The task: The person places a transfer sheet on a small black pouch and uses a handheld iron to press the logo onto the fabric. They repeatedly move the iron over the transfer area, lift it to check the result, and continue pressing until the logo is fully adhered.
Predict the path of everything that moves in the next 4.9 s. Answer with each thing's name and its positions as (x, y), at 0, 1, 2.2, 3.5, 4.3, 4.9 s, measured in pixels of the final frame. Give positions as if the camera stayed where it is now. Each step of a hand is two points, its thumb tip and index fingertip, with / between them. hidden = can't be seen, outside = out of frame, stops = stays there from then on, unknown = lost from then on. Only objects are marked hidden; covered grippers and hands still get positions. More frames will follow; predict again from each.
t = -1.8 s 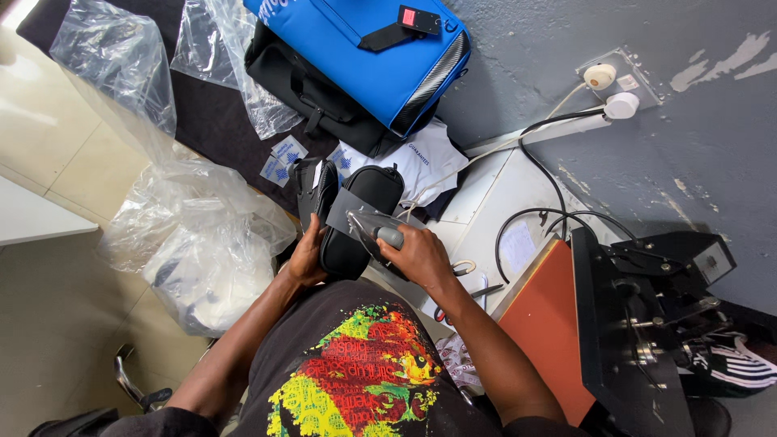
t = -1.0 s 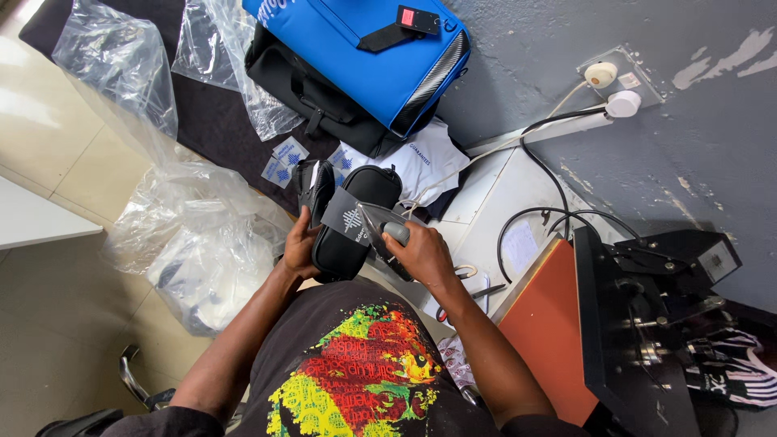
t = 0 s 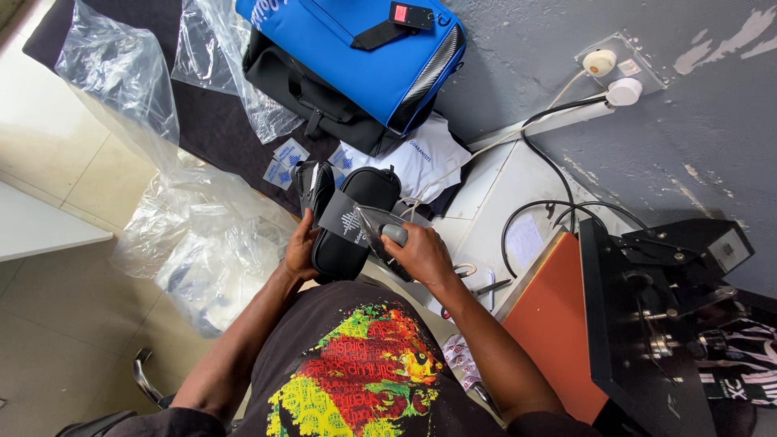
handheld iron with grey handle: (388, 237) (390, 235) (377, 243) (373, 243) (394, 240) (392, 242)
left hand: (307, 209)/(346, 218) (308, 216)/(346, 224) (305, 215)/(343, 221) (292, 227)/(338, 226) (286, 213)/(341, 217) (291, 213)/(342, 216)
right hand: (382, 236)/(400, 240) (383, 235)/(401, 238) (374, 247)/(390, 244) (367, 250)/(385, 245) (388, 241)/(407, 242) (386, 237)/(401, 242)

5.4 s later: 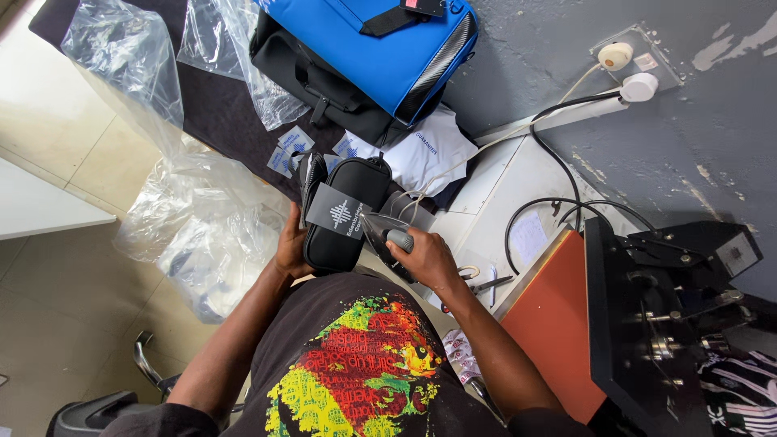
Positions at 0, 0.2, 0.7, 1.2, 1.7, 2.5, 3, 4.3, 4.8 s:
left hand: (292, 206)/(344, 215) (290, 208)/(343, 218) (291, 211)/(341, 218) (292, 217)/(333, 222) (281, 225)/(331, 226) (290, 223)/(334, 225) (291, 223)/(334, 223) (293, 199)/(343, 198) (296, 196)/(344, 194)
right hand: (388, 242)/(406, 246) (388, 247)/(404, 248) (386, 247)/(403, 249) (383, 249)/(399, 250) (383, 249)/(401, 246) (381, 251)/(399, 248) (381, 249)/(397, 246) (387, 228)/(405, 235) (387, 219)/(402, 226)

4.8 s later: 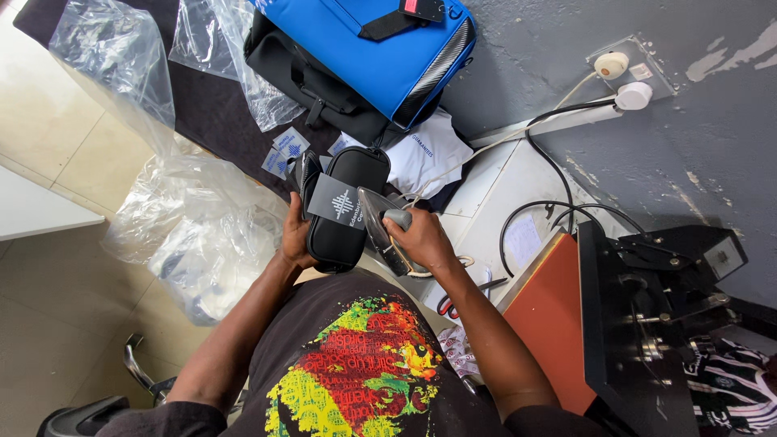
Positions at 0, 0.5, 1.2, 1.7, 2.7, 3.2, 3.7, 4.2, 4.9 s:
handheld iron with grey handle: (390, 227) (389, 227) (383, 228) (382, 229) (379, 232) (374, 233) (377, 228) (374, 228) (380, 227)
left hand: (293, 196)/(341, 193) (294, 197)/(342, 197) (305, 199)/(350, 202) (308, 198)/(350, 203) (300, 204)/(340, 211) (294, 213)/(344, 217) (296, 210)/(343, 212) (299, 212)/(341, 213) (295, 201)/(344, 204)
right hand: (385, 218)/(399, 226) (382, 222)/(398, 227) (376, 221)/(393, 228) (375, 222)/(392, 230) (374, 235)/(393, 236) (371, 239)/(388, 238) (371, 232)/(391, 230) (367, 232)/(387, 232) (374, 221)/(393, 225)

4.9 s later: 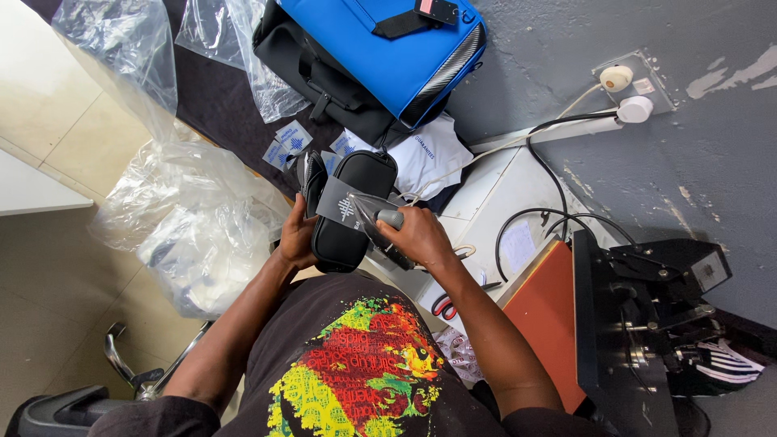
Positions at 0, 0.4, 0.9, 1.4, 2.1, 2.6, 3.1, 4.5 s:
handheld iron with grey handle: (385, 226) (386, 225) (413, 232) (410, 238) (406, 235) (403, 234) (395, 230) (516, 246)
left hand: (300, 195)/(348, 201) (303, 198)/(349, 203) (297, 190)/(349, 195) (304, 193)/(346, 193) (310, 189)/(345, 189) (313, 188)/(349, 192) (315, 188)/(356, 201) (305, 190)/(340, 192)
right hand: (379, 220)/(397, 225) (381, 221)/(399, 226) (405, 229)/(423, 238) (396, 234)/(410, 244) (394, 229)/(409, 238) (390, 232)/(407, 240) (381, 230)/(399, 237) (501, 245)/(498, 251)

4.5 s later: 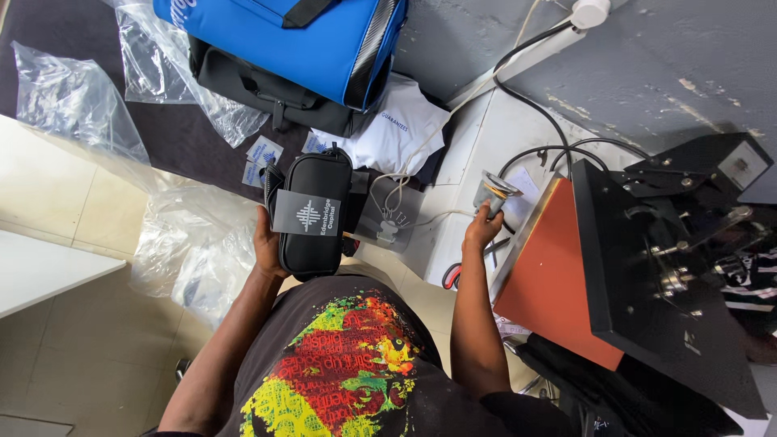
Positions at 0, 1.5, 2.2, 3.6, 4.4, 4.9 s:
handheld iron with grey handle: (494, 197) (476, 190) stops
left hand: (260, 207)/(300, 197) (269, 213)/(308, 202) (275, 213)/(313, 205) (278, 212)/(322, 208) stops
right hand: (487, 199)/(488, 205) (333, 208)/(337, 209) (334, 223)/(339, 226) (325, 228)/(324, 229) (317, 222)/(314, 219) (311, 218)/(306, 216)

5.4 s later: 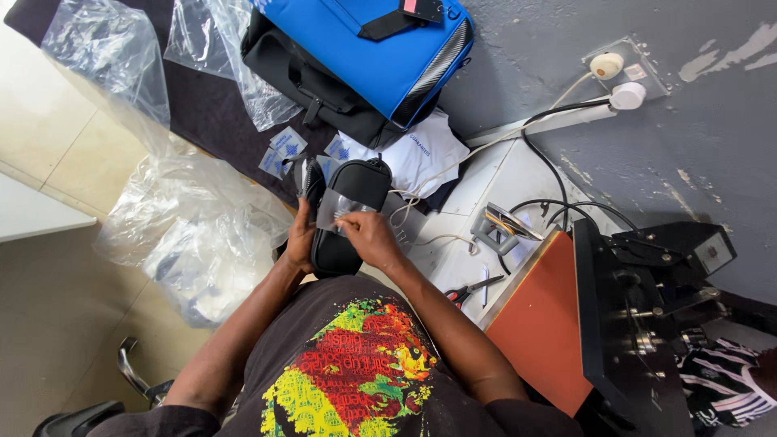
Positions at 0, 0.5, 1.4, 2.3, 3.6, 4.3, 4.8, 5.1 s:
left hand: (302, 205)/(343, 211) (298, 204)/(335, 209) (298, 206)/(337, 210) (297, 204)/(334, 207) (295, 207)/(326, 203) (296, 202)/(329, 201) (294, 200)/(337, 205) (293, 204)/(335, 208)
right hand: (342, 221)/(335, 217) (368, 223)/(379, 225) (367, 216)/(379, 223) (372, 202)/(383, 213) (351, 244)/(361, 204) (339, 244)/(356, 197) (349, 237)/(362, 196) (350, 241)/(361, 198)

